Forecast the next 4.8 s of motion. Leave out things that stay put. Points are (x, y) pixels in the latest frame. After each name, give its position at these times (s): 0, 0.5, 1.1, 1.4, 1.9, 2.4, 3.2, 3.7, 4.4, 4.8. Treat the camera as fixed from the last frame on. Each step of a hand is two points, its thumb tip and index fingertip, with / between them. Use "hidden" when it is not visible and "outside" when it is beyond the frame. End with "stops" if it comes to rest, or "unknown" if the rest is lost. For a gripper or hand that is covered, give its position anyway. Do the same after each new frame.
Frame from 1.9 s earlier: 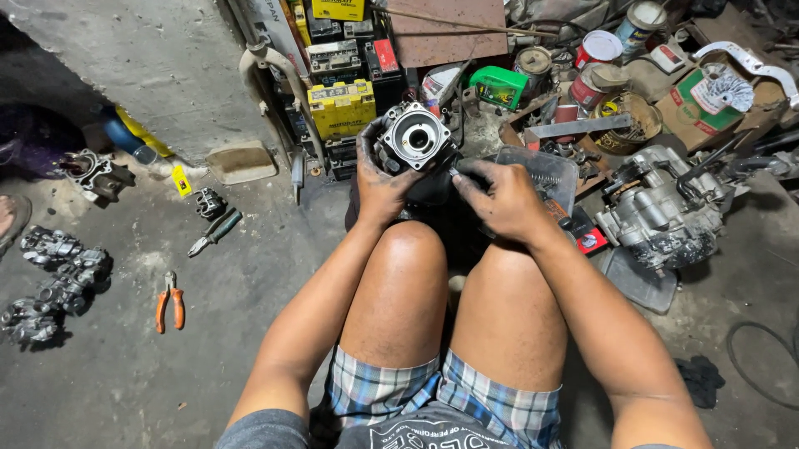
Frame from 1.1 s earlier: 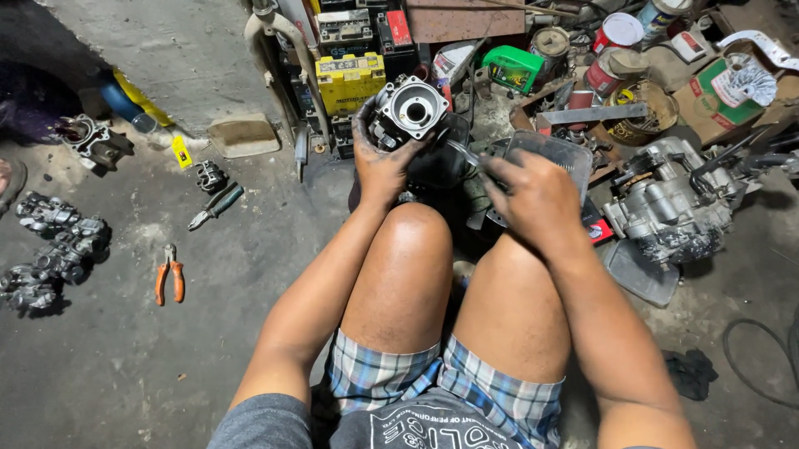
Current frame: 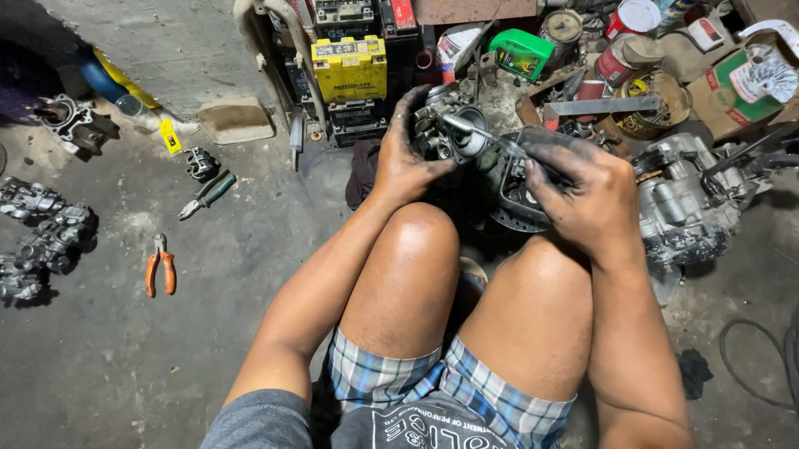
silver carburetor body: (449, 128) (452, 124) (430, 105) (422, 109) (414, 111) (418, 117) (416, 126) (421, 131) stops
toothbrush with dark green handle: (503, 142) (521, 136) (537, 148) (487, 148) (497, 132) (493, 128) (492, 118) (484, 109) (507, 87) (497, 94)
left hand: (451, 160)/(422, 90) (450, 153)/(419, 90) (441, 130)/(397, 82) (424, 114)/(401, 101) (406, 103)/(404, 101) (399, 92)/(408, 103) (395, 95)/(403, 94) (404, 99)/(420, 112) (393, 100)/(399, 101) (384, 97)/(395, 100)
right hand: (529, 165)/(530, 148) (542, 159)/(549, 148) (546, 164)/(541, 131) (503, 157)/(503, 142) (503, 155)/(512, 141) (517, 143)/(520, 134) (508, 128)/(518, 100) (492, 119)/(499, 88) (540, 93)/(549, 76) (538, 101)/(547, 79)

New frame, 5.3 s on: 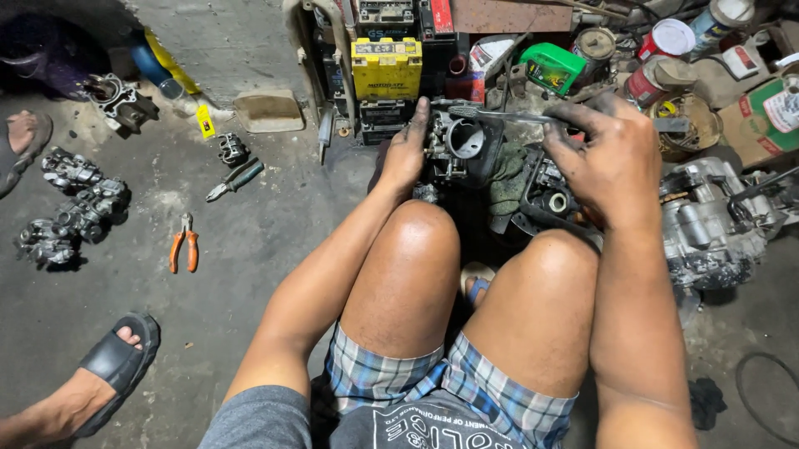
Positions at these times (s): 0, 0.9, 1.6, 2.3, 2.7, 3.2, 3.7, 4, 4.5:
silver carburetor body: (457, 141) (458, 141) (446, 119) (449, 108) (452, 113) (445, 120) (437, 110) stops
toothbrush with dark green handle: (517, 117) (508, 124) (527, 114) (520, 123) (528, 126) (507, 157) (516, 136) (536, 108) (527, 115)
left hand: (424, 103)/(428, 115) (423, 104)/(428, 119) (409, 95)/(443, 100) (419, 102)/(434, 103) (419, 103)/(446, 110) (413, 92)/(446, 100) (407, 87)/(428, 105) (399, 104)/(402, 105) (412, 102)/(396, 107)
right hand: (550, 128)/(556, 108) (537, 140)/(549, 121) (552, 129)/(559, 116) (542, 138)/(548, 133) (553, 139)/(556, 131) (521, 166)/(526, 155) (526, 156)/(536, 150) (555, 113)/(568, 126) (546, 120)/(573, 116)

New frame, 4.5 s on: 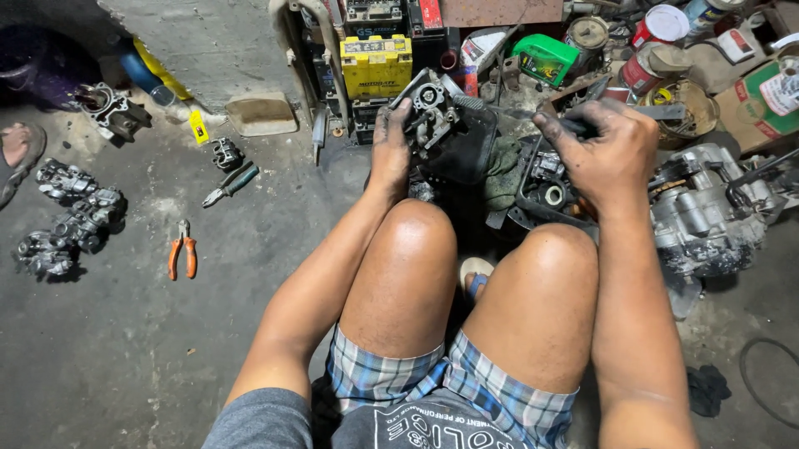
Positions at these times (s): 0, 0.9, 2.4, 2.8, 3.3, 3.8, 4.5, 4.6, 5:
left hand: (403, 105)/(388, 109) (412, 113)/(367, 94) (385, 106)/(379, 108) (382, 107)/(384, 108) (381, 108)/(384, 109) (383, 107)/(384, 110) (407, 106)/(395, 105) (404, 105)/(389, 105) (411, 110)/(391, 97)
right hand: (538, 118)/(566, 113) (540, 125)/(566, 118) (544, 119)/(566, 129) (540, 125)/(565, 128) (536, 126)/(562, 138) (536, 124)/(562, 133) (534, 119)/(555, 120) (544, 110)/(576, 106) (544, 126)/(576, 119)

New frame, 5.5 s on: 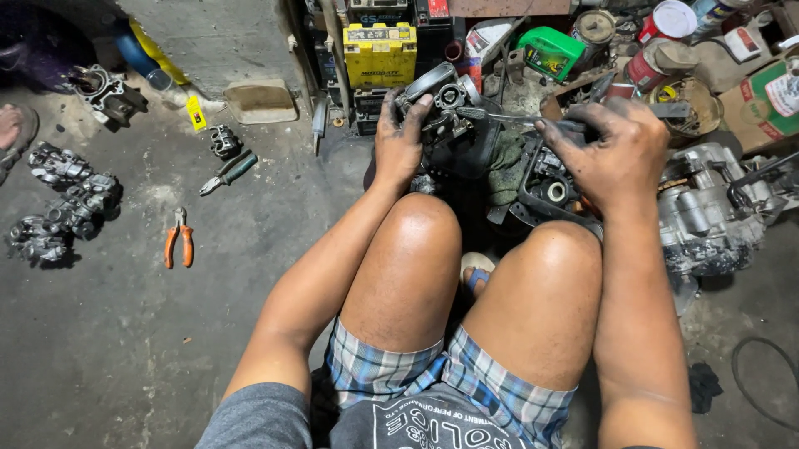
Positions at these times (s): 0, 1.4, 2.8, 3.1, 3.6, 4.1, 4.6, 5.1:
toothbrush with dark green handle: (526, 120) (540, 107) (543, 107) (542, 100) (540, 103) (551, 104) (544, 102) (538, 104)
left hand: (422, 102)/(405, 88) (426, 100)/(424, 113) (428, 103)/(421, 98) (428, 103)/(427, 103) (428, 103)/(427, 103) (436, 110)/(419, 89) (434, 107)/(415, 85) (423, 99)/(416, 89)
right hand: (545, 128)/(577, 111) (558, 107)/(585, 105) (563, 109)/(596, 110) (563, 105)/(592, 104) (561, 110)/(593, 104) (567, 111)/(605, 105) (562, 110)/(599, 106) (565, 113)/(590, 109)

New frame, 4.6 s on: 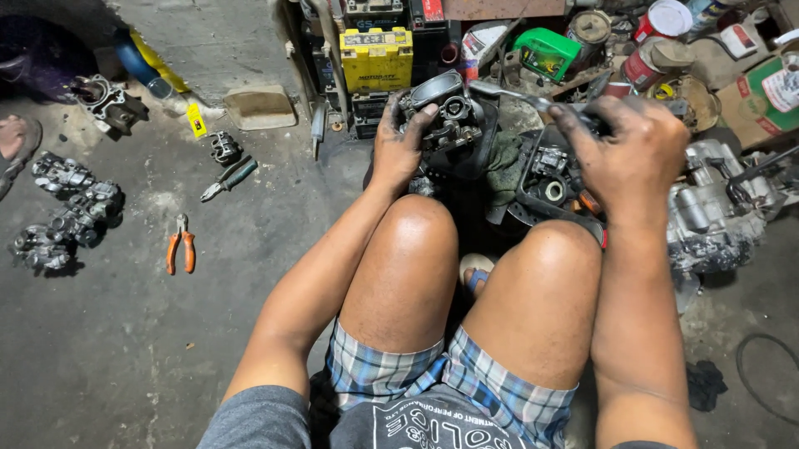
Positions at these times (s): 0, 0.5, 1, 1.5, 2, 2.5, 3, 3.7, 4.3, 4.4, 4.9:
silver carburetor body: (444, 112) (441, 112) (433, 109) (443, 115) (443, 110) (440, 111) (430, 98) stops
toothbrush with dark green handle: (538, 102) (532, 105) (530, 118) (523, 120) (536, 113) (523, 126) (539, 126) (538, 112) (512, 111) (510, 110) (506, 116)
left hand: (429, 109)/(410, 89) (418, 102)/(411, 93) (407, 100)/(393, 100) (428, 101)/(403, 98) (414, 95)/(388, 103) (415, 99)/(384, 104) (406, 93)/(379, 109) (409, 100)/(394, 116) stops
right hand: (555, 110)/(592, 105) (559, 113)/(583, 109) (551, 127)/(583, 119) (542, 129)/(573, 113) (554, 117)/(589, 107) (542, 128)/(573, 121) (550, 126)/(568, 120) (557, 120)/(575, 130) (540, 123)/(555, 126) (530, 119)/(546, 118) (531, 119)/(547, 125)

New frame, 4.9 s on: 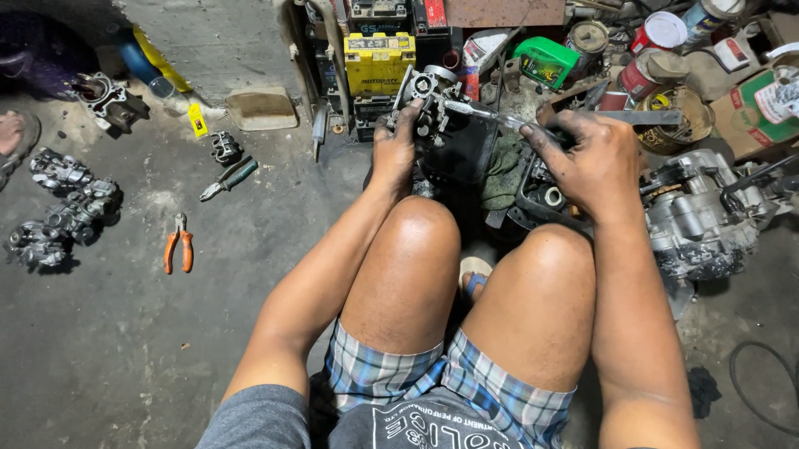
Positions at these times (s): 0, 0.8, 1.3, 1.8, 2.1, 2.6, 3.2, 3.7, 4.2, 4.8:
silver carburetor body: (427, 104) (428, 104) (427, 104) (428, 105) (430, 104) (429, 105) (424, 102) (420, 102) (430, 107) (446, 118)
toothbrush with dark green handle: (508, 121) (512, 116) (508, 121) (508, 122) (508, 121) (508, 123) (532, 118) (508, 171) (531, 129) (503, 134)
left hand: (410, 109)/(399, 123) (407, 111)/(397, 124) (411, 110)/(400, 124) (410, 107)/(400, 122) (413, 111)/(402, 125) (409, 111)/(399, 126) (405, 103)/(398, 115) (384, 95)/(398, 101) (390, 98)/(397, 88) (416, 98)/(425, 113)
right hand: (532, 125)/(548, 131) (530, 125)/(550, 125) (528, 129)/(547, 130) (532, 130)/(553, 132) (531, 132)/(551, 132) (534, 130)/(551, 134) (551, 125)/(564, 132) (510, 171)/(519, 170) (551, 130)/(568, 146) (519, 141)/(542, 130)

